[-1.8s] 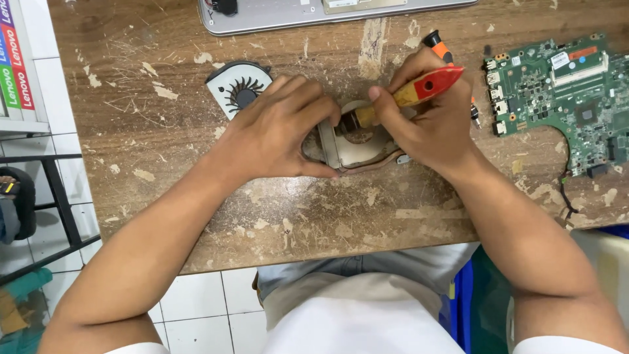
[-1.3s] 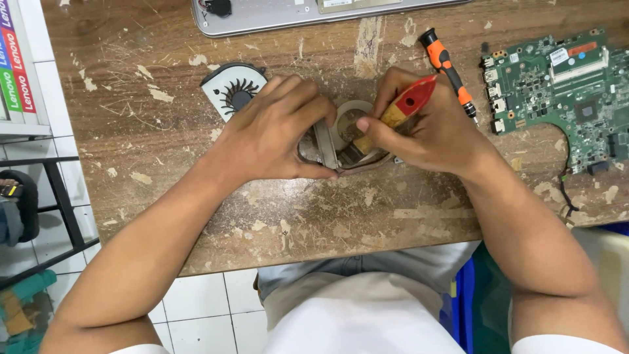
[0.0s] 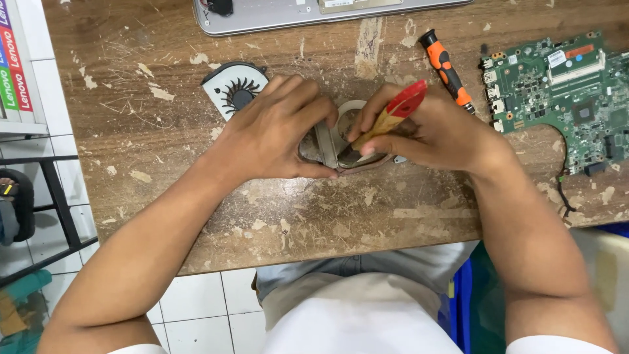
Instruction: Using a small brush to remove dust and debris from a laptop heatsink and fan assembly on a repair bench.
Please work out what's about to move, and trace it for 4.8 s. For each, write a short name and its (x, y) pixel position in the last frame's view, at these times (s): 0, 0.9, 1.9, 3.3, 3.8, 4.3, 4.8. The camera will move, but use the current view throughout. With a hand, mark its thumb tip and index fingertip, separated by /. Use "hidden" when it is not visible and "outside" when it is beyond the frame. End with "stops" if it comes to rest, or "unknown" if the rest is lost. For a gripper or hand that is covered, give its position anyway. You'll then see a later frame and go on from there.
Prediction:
small wooden brush with red-tipped handle: (387, 120) (380, 133) (373, 141) (388, 121) (402, 126) (388, 135) (388, 136)
metal heatsink with copper pipe: (354, 149) (349, 147) (348, 145) (344, 142) stops
left hand: (339, 183)/(327, 124) (337, 180)/(324, 125) (337, 178)/(324, 125) (335, 193)/(324, 123) (339, 187)/(313, 125) stops
right hand: (361, 153)/(358, 133) (363, 161)/(353, 151) (354, 166)/(343, 154) (345, 148)/(358, 145) (351, 144)/(374, 151) (344, 156)/(368, 156) (340, 153)/(366, 156)

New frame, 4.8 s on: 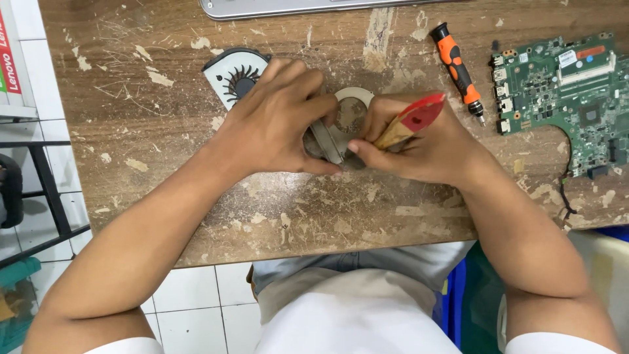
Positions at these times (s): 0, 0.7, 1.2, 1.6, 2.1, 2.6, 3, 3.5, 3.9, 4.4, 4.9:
small wooden brush with red-tipped handle: (398, 131) (447, 95) (455, 84) (493, 67) (485, 64) (479, 63) (495, 62) (480, 80) (486, 67) (475, 88) (479, 86)
right hand: (348, 147)/(374, 151) (403, 104)/(424, 109) (402, 97)/(427, 103) (426, 70)/(460, 87) (424, 66)/(460, 81) (433, 63)/(462, 77) (439, 64)/(469, 80) (432, 90)/(475, 105) (451, 73)/(483, 83) (427, 97)/(468, 112) (437, 91)/(477, 101)

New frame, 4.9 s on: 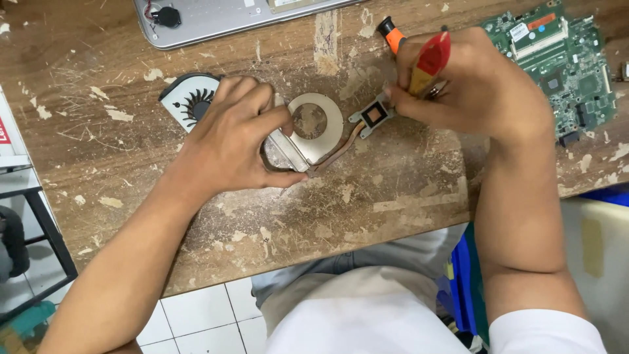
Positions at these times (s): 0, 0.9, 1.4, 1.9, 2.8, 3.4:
small wooden brush with red-tipped handle: (423, 78) (425, 96) (438, 77) (387, 96) (406, 70) (441, 39)
right hand: (385, 88)/(423, 93) (378, 120)/(413, 121) (393, 89)/(431, 97) (347, 106)/(379, 113) (353, 64)/(385, 85) (401, 40)/(428, 59)

